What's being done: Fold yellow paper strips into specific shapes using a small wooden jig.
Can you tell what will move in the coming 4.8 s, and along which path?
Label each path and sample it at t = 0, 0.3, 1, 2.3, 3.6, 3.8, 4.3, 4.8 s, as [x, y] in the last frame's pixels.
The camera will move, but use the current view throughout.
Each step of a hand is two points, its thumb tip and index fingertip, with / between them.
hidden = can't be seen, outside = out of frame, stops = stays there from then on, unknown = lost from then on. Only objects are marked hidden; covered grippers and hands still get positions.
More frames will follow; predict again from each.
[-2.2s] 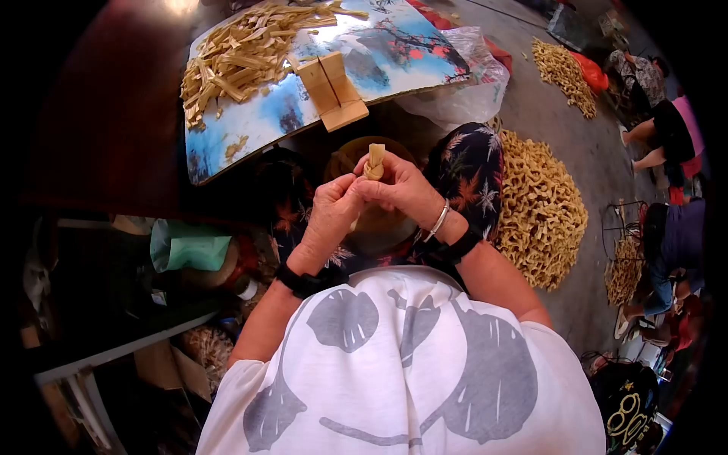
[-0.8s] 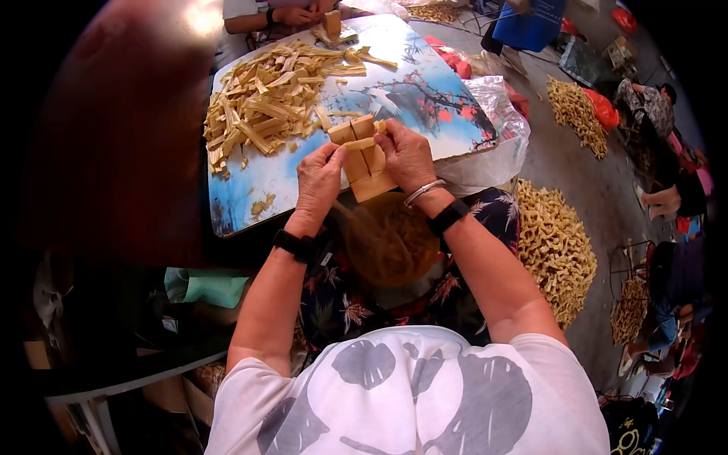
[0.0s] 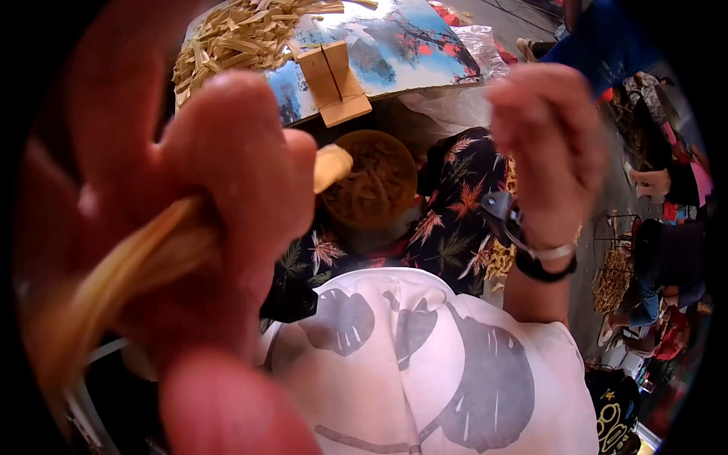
long yellow paper strip: [171, 239] [243, 155] [126, 39] [315, 164] [398, 182] [389, 178] [379, 181] [368, 179]
right hand: [525, 102]/[498, 81] [620, 407]/[604, 394] unknown

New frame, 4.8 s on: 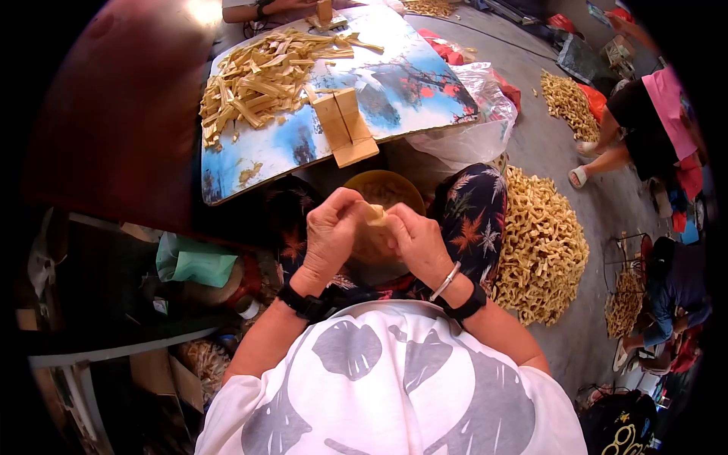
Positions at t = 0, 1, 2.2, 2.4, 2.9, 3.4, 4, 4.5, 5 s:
long yellow paper strip: [375, 215] [389, 203] [370, 205] [351, 144] [323, 109] [381, 194] [390, 202] [392, 227] [381, 232]
left hand: [359, 207]/[361, 202] [379, 222]/[378, 216] [357, 211]/[361, 215] [333, 150]/[336, 157] [321, 116]/[323, 125] [372, 193]/[375, 189] [369, 237]/[375, 231] [382, 228]/[396, 201] [377, 222]/[386, 210]
right hand: [388, 216]/[388, 221] [385, 202]/[385, 200] [386, 189]/[382, 199] [379, 130]/[379, 135] [363, 111]/[366, 109] [373, 191]/[372, 174] [382, 239]/[382, 236] [393, 212]/[388, 218] [391, 222]/[376, 227]

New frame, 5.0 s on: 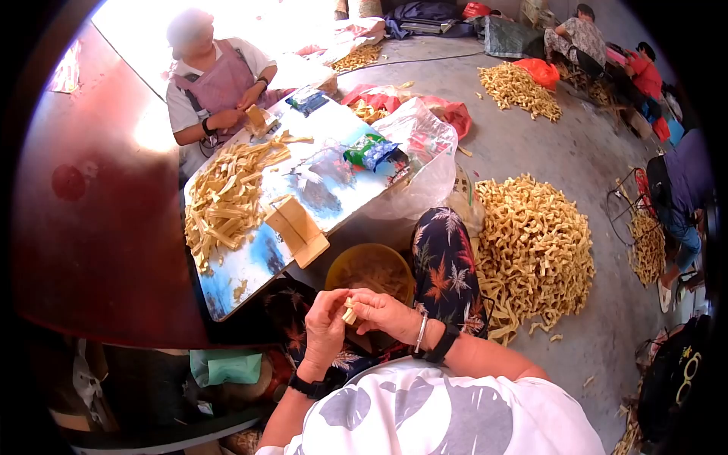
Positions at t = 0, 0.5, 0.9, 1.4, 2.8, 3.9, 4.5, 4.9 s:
long yellow paper strip: [349, 313] [343, 298] [337, 290] [348, 298] [270, 233] [342, 292] [359, 314] [356, 308]
left hand: [344, 305]/[347, 293] [329, 301]/[329, 297] [342, 300]/[345, 289] [349, 306]/[352, 310] [271, 237]/[278, 242] [332, 298]/[345, 304] [345, 319]/[347, 315] [359, 305]/[362, 286]
right hand: [354, 302]/[345, 309] [356, 299]/[364, 303] [347, 308]/[351, 303] [344, 286]/[349, 286] [315, 213]/[315, 215] [344, 291]/[341, 288] [361, 299]/[354, 301] [363, 291]/[359, 293]

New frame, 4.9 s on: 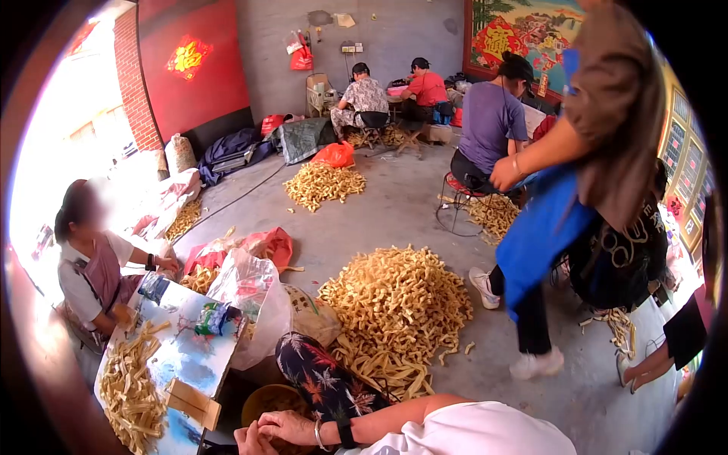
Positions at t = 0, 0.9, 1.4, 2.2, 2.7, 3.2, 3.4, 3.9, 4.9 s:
long yellow paper strip: [265, 439] [250, 431] [242, 430] [232, 439] [181, 405] [194, 421] [209, 426] [239, 431] [265, 443]
left hand: [263, 435]/[256, 422] [242, 435]/[244, 434] [254, 441]/[256, 433] [234, 449]/[241, 448] [179, 407]/[182, 408] [198, 416]/[202, 419] [213, 424]/[218, 425] [240, 438]/[249, 435] [261, 448]/[256, 441]
right hand: [260, 425]/[261, 428] [260, 427]/[265, 427] [246, 432]/[242, 425] [222, 425]/[225, 427] [192, 389]/[192, 385] [209, 424]/[215, 423] [229, 425]/[234, 424] [237, 434]/[237, 434] [259, 438]/[263, 441]

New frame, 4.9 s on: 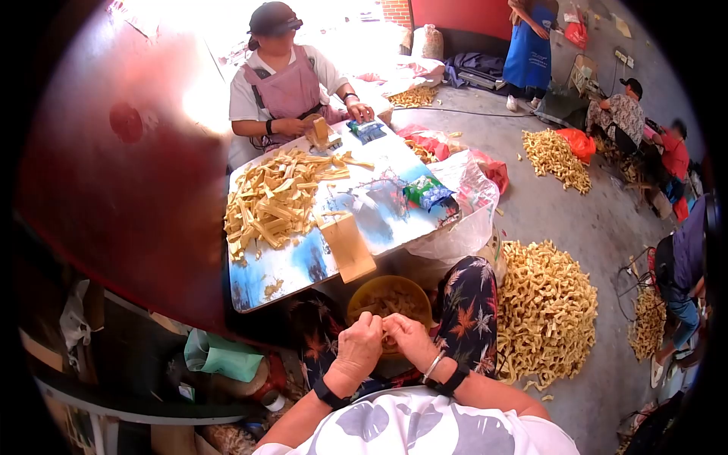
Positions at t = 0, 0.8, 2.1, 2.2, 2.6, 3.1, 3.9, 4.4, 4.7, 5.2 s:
long yellow paper strip: [383, 331] [376, 323] [385, 344] [384, 324] [380, 325] [357, 277] [330, 275] [377, 314] [373, 323] [388, 330]
left hand: [375, 333]/[378, 324] [364, 317]/[364, 317] [381, 334]/[391, 319] [381, 327]/[384, 312] [370, 333]/[373, 337] [346, 287]/[347, 288] [326, 261]/[336, 259] [370, 320]/[374, 322] [382, 327]/[386, 325] [378, 329]/[383, 312]
right hand: [384, 324]/[382, 328] [384, 323]/[391, 324] [378, 319]/[374, 313] [388, 304]/[383, 305] [385, 306]/[392, 307] [370, 261]/[365, 266] [393, 256]/[396, 252] [383, 307]/[381, 306] [385, 332]/[383, 330] [388, 316]/[389, 319]

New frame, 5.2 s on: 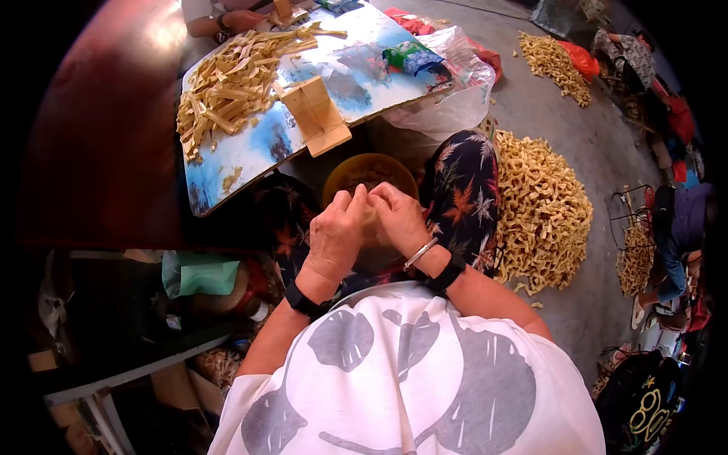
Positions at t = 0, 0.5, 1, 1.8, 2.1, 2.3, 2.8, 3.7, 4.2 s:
long yellow paper strip: [370, 213] [364, 216] [352, 204] [366, 196] [370, 188] [366, 206] [320, 121] [295, 123] [334, 195]
left hand: [357, 211]/[362, 189] [358, 210]/[359, 202] [333, 199]/[334, 194] [348, 206]/[356, 208] [355, 208]/[365, 218] [356, 213]/[363, 225] [308, 129]/[313, 135] [303, 119]/[306, 121] [336, 180]/[349, 184]
right hand: [370, 195]/[371, 198] [370, 204]/[367, 196] [373, 213]/[376, 203] [346, 208]/[352, 198] [352, 194]/[362, 191] [359, 184]/[368, 186] [332, 103]/[331, 111] [330, 125]/[338, 122] [375, 172]/[381, 167]

